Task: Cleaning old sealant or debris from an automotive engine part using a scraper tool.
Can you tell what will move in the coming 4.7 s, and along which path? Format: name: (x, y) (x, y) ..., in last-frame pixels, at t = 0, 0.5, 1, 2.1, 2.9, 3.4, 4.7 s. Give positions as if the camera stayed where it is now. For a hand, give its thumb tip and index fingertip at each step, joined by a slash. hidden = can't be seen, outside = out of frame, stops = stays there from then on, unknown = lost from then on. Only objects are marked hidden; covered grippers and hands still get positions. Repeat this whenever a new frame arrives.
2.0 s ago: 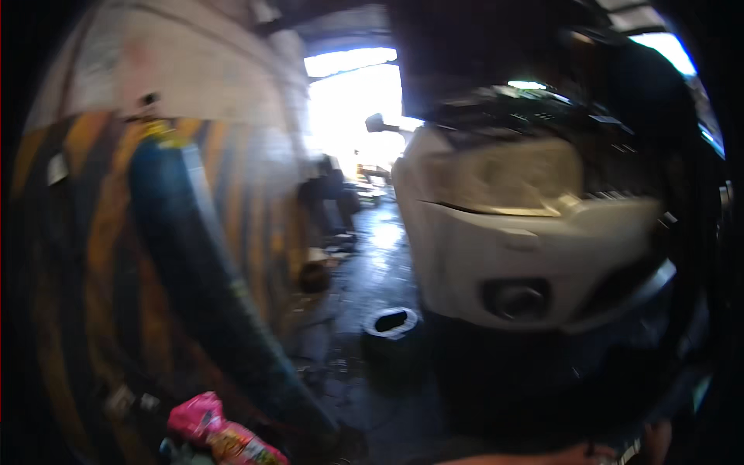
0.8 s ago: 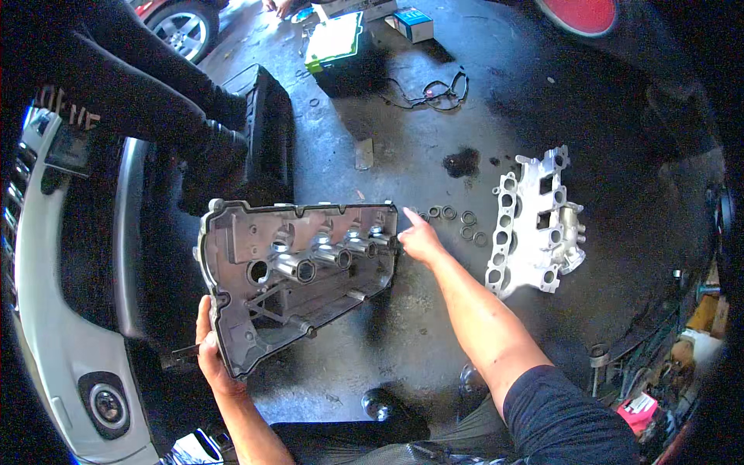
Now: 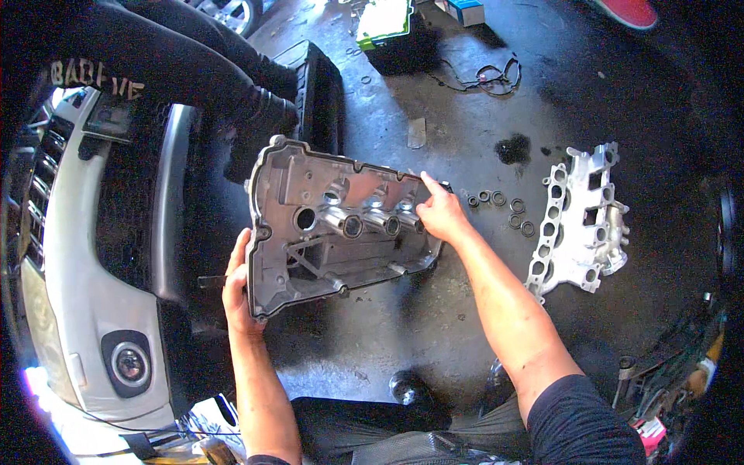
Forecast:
aluminum engine valve cover: (337, 229) (336, 222) (331, 222) (333, 242) (333, 247) (328, 249) (322, 259)
left hand: (244, 267)/(249, 228) (243, 253)/(252, 217) (261, 263)/(271, 220) (291, 277)/(303, 231) (299, 283)/(305, 228) stops
right hand: (422, 208)/(424, 173) (422, 208)/(427, 183) (329, 222)/(323, 205) (334, 237)/(341, 233) (344, 233)/(346, 214) (329, 232)/(336, 215) (324, 238)/(335, 220)

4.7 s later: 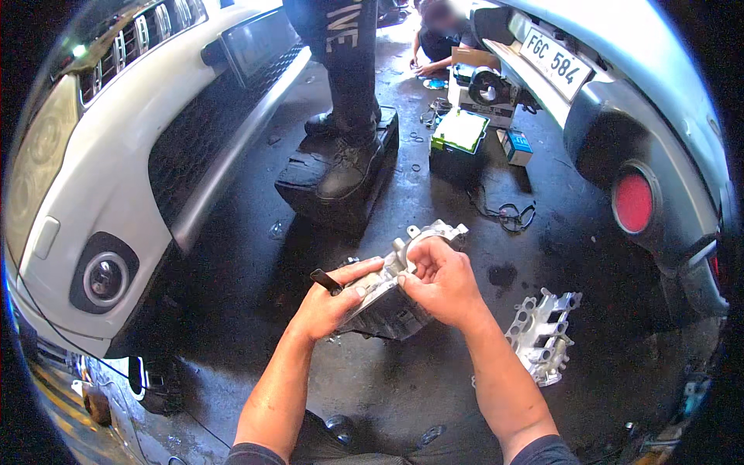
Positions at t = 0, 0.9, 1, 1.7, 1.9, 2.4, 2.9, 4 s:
right hand: (402, 276)/(415, 269) (403, 272)/(417, 271) (402, 273)/(416, 270) (402, 274)/(416, 267) (404, 274)/(417, 268) (411, 287)/(416, 280) (425, 265)/(425, 258) (427, 261)/(429, 261)

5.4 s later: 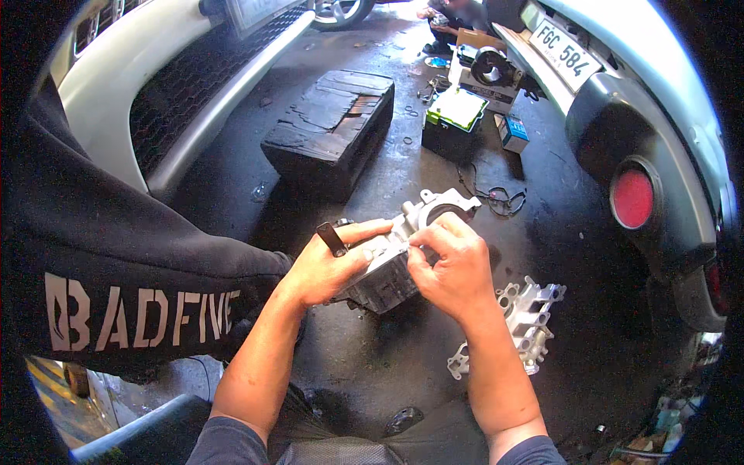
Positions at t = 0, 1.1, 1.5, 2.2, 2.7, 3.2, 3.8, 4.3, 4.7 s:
aluminum engine valve cover: (393, 258) (407, 257) (388, 269) (447, 303) hidden hidden hidden hidden hidden
left hand: (366, 261)/(389, 226) (356, 263)/(382, 231) (342, 279)/(370, 248) (336, 205)/(346, 242) unknown
right hand: (424, 246)/(422, 241) (482, 244)/(485, 205) (437, 271)/(444, 245) (503, 309)/(524, 304) unknown

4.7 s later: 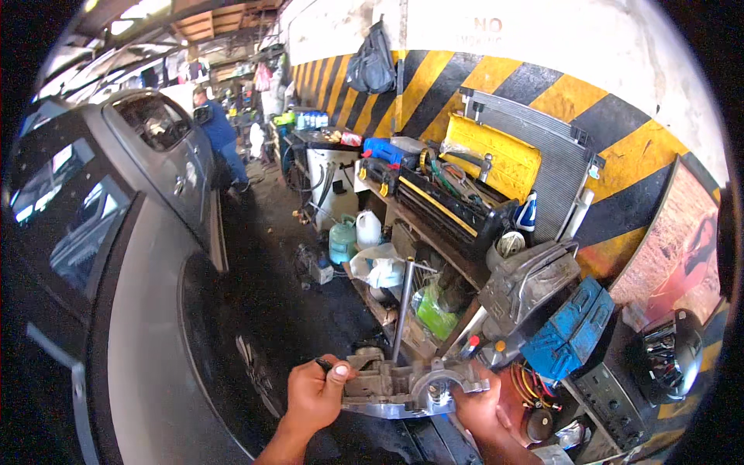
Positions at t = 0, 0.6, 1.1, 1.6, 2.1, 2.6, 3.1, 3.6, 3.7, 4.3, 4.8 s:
aluminum engine valve cover: (401, 389) (329, 261) (305, 214) (304, 178) (356, 104) (440, 137) (454, 150) (445, 171) (445, 170) (464, 174) (475, 183)
left hand: (345, 363)/(350, 377) (274, 228)/(280, 251) (259, 191)/(260, 208) (275, 153)/(275, 166) (325, 63)/(327, 78) (412, 87)/(412, 106) (430, 95)/(427, 115) (419, 123)/(418, 134) (428, 124)/(422, 132) (438, 142)/(427, 121) (444, 157)/(433, 143)
right hand: (447, 388)/(453, 370) (369, 267)/(374, 254) (330, 220)/(337, 210) (324, 184)/(332, 178) (386, 109)/(384, 107) (485, 147)/(489, 141) (505, 181)/(510, 170) (493, 204)/(496, 199) (498, 189)/(500, 185) (514, 181)/(519, 175) (518, 178)/(520, 176)

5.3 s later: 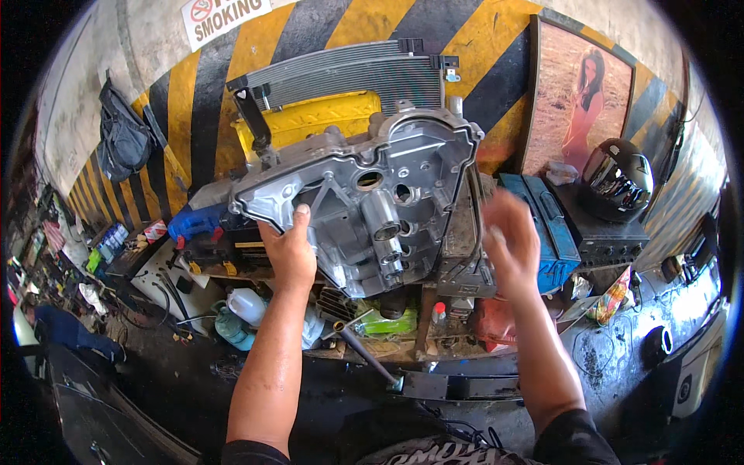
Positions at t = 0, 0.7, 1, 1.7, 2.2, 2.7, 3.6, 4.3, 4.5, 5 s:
aluminum engine valve cover: (360, 200) (350, 200) (321, 213) (283, 244) (282, 245) (282, 248) (288, 242) (296, 240) (298, 246) (293, 247)
orange-handled screwdriver: hidden hidden hidden (549, 208) (547, 211) (562, 206) (592, 196) (558, 236) stops
left hand: (298, 207)/(274, 190) (276, 210)/(261, 195) (247, 226)/(250, 215) (206, 236)/(210, 226) (202, 233)/(206, 223) (202, 240)/(208, 227) (214, 236)/(216, 224) (218, 239)/(223, 224) (220, 241)/(223, 226) (213, 240)/(217, 228)
right hand: (481, 239)/(487, 214) (466, 444)/(458, 452) (564, 279)/(566, 269) (582, 214)/(583, 204) (555, 213)/(551, 207) (546, 223)/(542, 210) (601, 208)/(592, 196) (551, 205)/(551, 201) (548, 202)/(544, 193) (545, 215)/(542, 202)

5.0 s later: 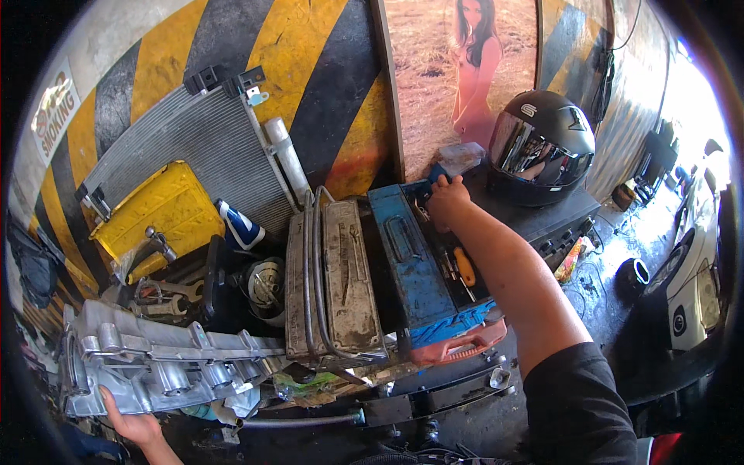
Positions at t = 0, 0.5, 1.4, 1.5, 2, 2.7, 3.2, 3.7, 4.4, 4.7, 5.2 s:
aluminum engine valve cover: (163, 365) (162, 361) (180, 340) (176, 344) (172, 343) (173, 344) (171, 345) (172, 343) (166, 345) (165, 343) (166, 336)
yellow screwdriver with black end cap: hidden (423, 188) outside outside (143, 422) (138, 423) (136, 425) (131, 425) (142, 438) (136, 422) outside
left hand: (99, 391)/(100, 372) (100, 389)/(100, 365) (126, 361)/(118, 345) (126, 361)/(117, 345) (122, 362)/(116, 344) (121, 360)/(109, 343) (123, 361)/(108, 342) (123, 361)/(108, 345) (123, 362)/(102, 342) (126, 359)/(102, 340) (128, 355)/(103, 339)
right hand: (444, 225)/(438, 206) (438, 191)/(439, 186) (187, 461)/outside (147, 439)/(133, 442) (118, 399)/(109, 393) (110, 405)/(109, 394) (115, 414)/(116, 408) (110, 412)/(105, 399) (122, 400)/(94, 405) (108, 385)/(92, 382) (119, 432)/(98, 426)

